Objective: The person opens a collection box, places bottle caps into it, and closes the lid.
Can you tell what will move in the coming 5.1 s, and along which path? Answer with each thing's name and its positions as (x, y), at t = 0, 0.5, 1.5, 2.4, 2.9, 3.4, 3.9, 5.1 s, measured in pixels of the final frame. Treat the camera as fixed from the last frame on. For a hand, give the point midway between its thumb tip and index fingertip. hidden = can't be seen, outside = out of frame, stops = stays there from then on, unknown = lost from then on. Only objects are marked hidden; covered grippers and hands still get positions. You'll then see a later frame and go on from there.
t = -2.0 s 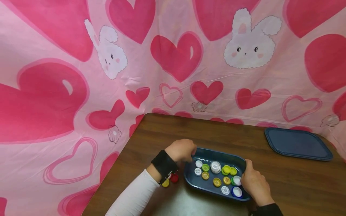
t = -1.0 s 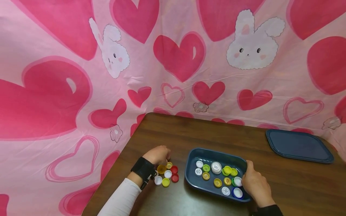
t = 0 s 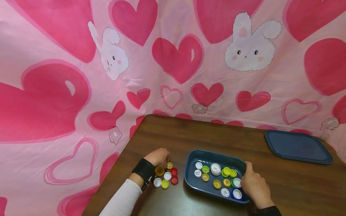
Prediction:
white bottle cap with printed code: hidden (179, 155) hidden (207, 186) stops
left hand: (164, 167) (179, 160) (207, 188) (200, 171) (179, 160) (171, 169) (171, 172) (194, 173)

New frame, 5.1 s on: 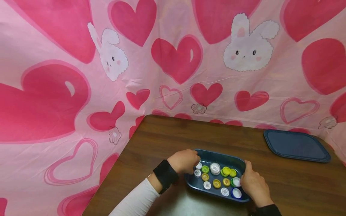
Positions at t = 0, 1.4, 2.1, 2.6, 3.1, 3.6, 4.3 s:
left hand: (193, 172) (191, 164) (175, 172) (176, 174) (175, 175) (187, 163) (210, 181)

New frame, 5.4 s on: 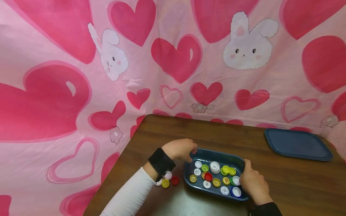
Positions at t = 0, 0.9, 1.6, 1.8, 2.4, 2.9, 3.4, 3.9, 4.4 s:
large gold bottle cap: hidden (161, 170) (164, 165) (168, 161) (195, 163) (193, 164) stops
left hand: (191, 161) (162, 174) (163, 172) (168, 167) (194, 171) (201, 172) (190, 161) (170, 171) (169, 179)

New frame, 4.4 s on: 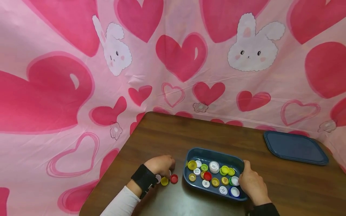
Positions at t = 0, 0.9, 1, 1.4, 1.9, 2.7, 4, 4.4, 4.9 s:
white bottle cap: (168, 173) (174, 164) (179, 164) (200, 164) (200, 167) (201, 172) stops
red bottle cap: (174, 179) (174, 179) (174, 179) (174, 179) (174, 179) (174, 179) hidden (192, 161) (205, 160)
left hand: (169, 177) (174, 168) (179, 165) (198, 168) (205, 171) (181, 165) (176, 170) (190, 167) (203, 166)

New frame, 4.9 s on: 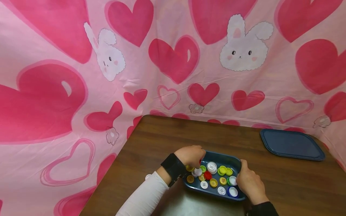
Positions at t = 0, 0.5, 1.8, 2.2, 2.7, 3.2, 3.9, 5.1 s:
left hand: (199, 167) (192, 162) (165, 188) (167, 183) (186, 169) (199, 166) (173, 159) (147, 182)

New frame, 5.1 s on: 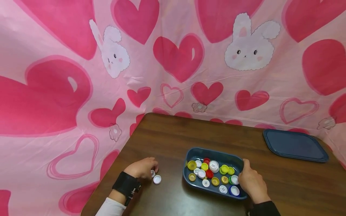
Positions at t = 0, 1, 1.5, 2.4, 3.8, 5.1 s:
white bottle cap with printed code: (152, 173) (196, 156) (200, 161) stops
white bottle cap: (157, 179) hidden hidden hidden (204, 160) (216, 179)
left hand: (150, 179) (195, 162) (195, 158) (162, 177) (205, 167) (200, 156)

